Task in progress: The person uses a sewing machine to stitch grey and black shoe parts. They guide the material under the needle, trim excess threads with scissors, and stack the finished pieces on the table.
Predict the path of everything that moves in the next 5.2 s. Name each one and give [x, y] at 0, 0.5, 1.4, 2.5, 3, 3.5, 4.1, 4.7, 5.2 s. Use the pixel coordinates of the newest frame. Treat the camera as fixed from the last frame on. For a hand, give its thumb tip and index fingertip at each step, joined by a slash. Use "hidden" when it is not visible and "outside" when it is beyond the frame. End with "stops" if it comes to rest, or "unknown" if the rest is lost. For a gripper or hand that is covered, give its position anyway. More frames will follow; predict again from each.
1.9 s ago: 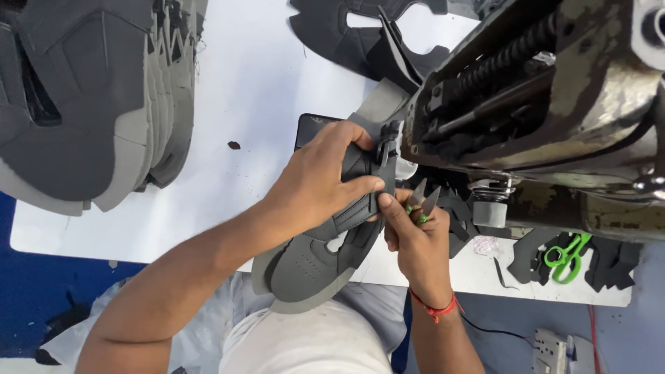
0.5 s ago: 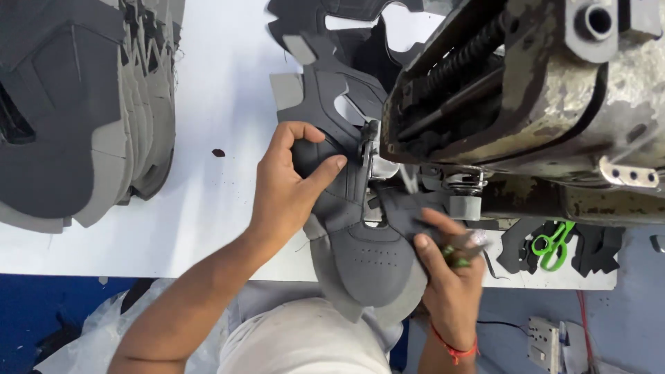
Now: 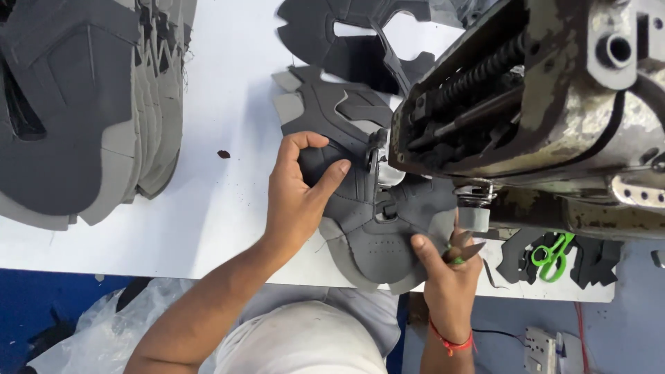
grey and black shoe upper: [369, 187] [371, 187] [370, 182] [407, 220] [396, 208] [395, 203] [387, 191] [385, 181] [385, 177]
grey and black shoe upper: [353, 44] [353, 44] [353, 44] [309, 57] hidden hidden hidden hidden hidden
green-handled thread snips: [459, 252] [475, 242] [478, 226] [325, 214] [413, 259] [426, 232] [434, 204] [440, 201] [440, 196]
left hand: [344, 165]/[323, 146] [278, 77]/[279, 80] [356, 133]/[337, 98] [265, 92]/[203, 44] [349, 199]/[338, 172] [364, 226]/[358, 165] [377, 194]/[358, 139] [376, 191]/[361, 142] [369, 198]/[364, 142]
right hand: [416, 236]/[430, 218] [441, 225]/[447, 222] [438, 208]/[444, 199] [279, 202]/[308, 196] [377, 251]/[404, 204] [393, 218]/[414, 183] [404, 190]/[404, 185] [413, 181]/[412, 192] [407, 185]/[407, 177]

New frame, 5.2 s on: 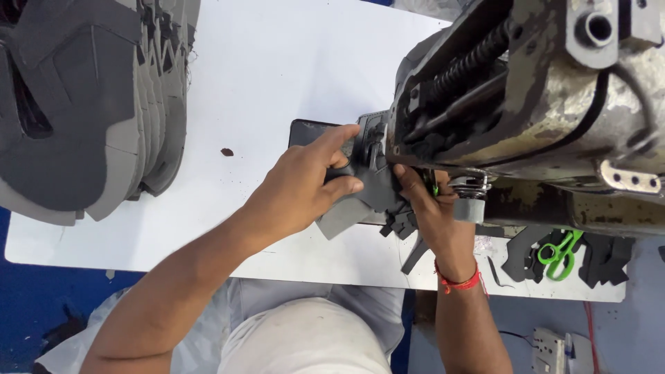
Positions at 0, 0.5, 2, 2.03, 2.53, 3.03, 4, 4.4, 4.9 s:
grey and black shoe upper: [379, 166] [392, 160] [385, 173] [385, 173] [394, 167] [376, 127] [355, 135] stops
grey and black shoe upper: [54, 109] [54, 109] [54, 109] [54, 109] [54, 109] [54, 109] [54, 109] [54, 109] [56, 85]
green-handled thread snips: [434, 185] [440, 186] [425, 199] [425, 199] [425, 204] [434, 185] [429, 242] [427, 264] [417, 276]
black Y-shaped overlay piece: hidden hidden hidden hidden hidden hidden hidden [407, 225] [378, 241]
left hand: [362, 185]/[358, 131] [363, 161]/[379, 125] [361, 180]/[358, 189] [360, 180]/[358, 187] [362, 171]/[356, 181] [359, 143]/[358, 158] [326, 231]/[325, 220] [393, 254]/[394, 231] [27, 72]/outside
right hand: [402, 175]/[402, 167] [408, 173]/[407, 164] [395, 189]/[401, 168] [395, 189]/[401, 169] [397, 188]/[404, 166] [412, 172]/[412, 164] [476, 185]/[479, 189] [406, 253]/[402, 252] [393, 275]/[391, 265]

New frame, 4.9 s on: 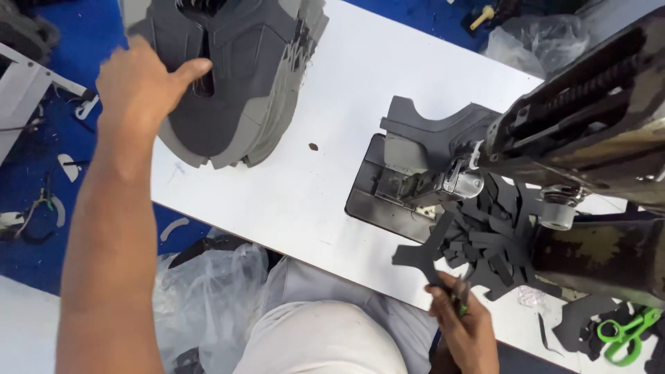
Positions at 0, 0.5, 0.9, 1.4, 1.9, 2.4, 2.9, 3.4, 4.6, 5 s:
grey and black shoe upper: [213, 68] [160, 99] [328, 203] [326, 256] [433, 270] [443, 272] [430, 256] [427, 256] [427, 269] [425, 268]
green-handled thread snips: [461, 296] [407, 304] [419, 301] [401, 292] [527, 336] [541, 324] [576, 346] [559, 372] [472, 286] [475, 295]
black Y-shaped overlay piece: [426, 255] [400, 284] [396, 267] [383, 283] [515, 310] [536, 301] [578, 301] [520, 285] [407, 229] [408, 226]
left hand: [197, 55]/[145, 36] [131, 50]/[105, 18] [301, 218]/[302, 195] [277, 266]/[284, 248] [394, 250]/[398, 239] [401, 246]/[405, 227] [401, 240]/[402, 215] [390, 240]/[398, 215] [394, 240]/[395, 238] [400, 236]/[398, 235]
right hand: [438, 290]/[435, 281] [386, 299]/[381, 284] [403, 303]/[387, 282] [390, 289]/[385, 297] [494, 310]/[494, 325] [527, 305]/[515, 308] [560, 324]/[571, 319] [525, 331]/[526, 320] [443, 273]/[438, 254] [446, 277]/[441, 259]

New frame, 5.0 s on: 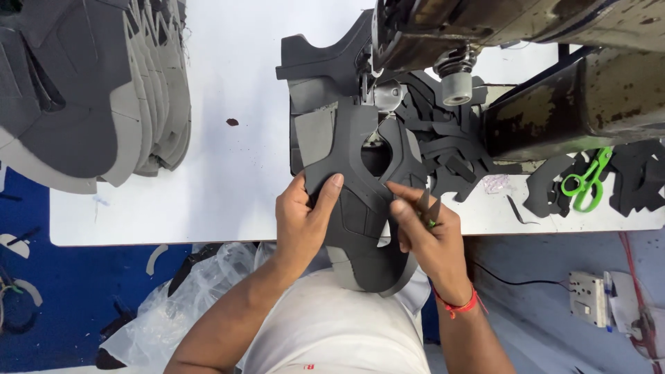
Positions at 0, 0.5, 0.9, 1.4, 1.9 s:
green-handled thread snips: [429, 211] [422, 208] [425, 207] [424, 211] [468, 201]
black Y-shaped overlay piece: [345, 166] [346, 167] [348, 168] [335, 167] [330, 164]
left hand: [338, 178]/[339, 178] [347, 187]/[342, 175] [328, 174]/[328, 188] [347, 186]/[337, 171] [343, 184]/[334, 170]
right hand: [397, 204]/[390, 188] [386, 205]/[388, 190] [385, 206]/[388, 189] [392, 205]/[383, 192] [438, 190]/[431, 180]

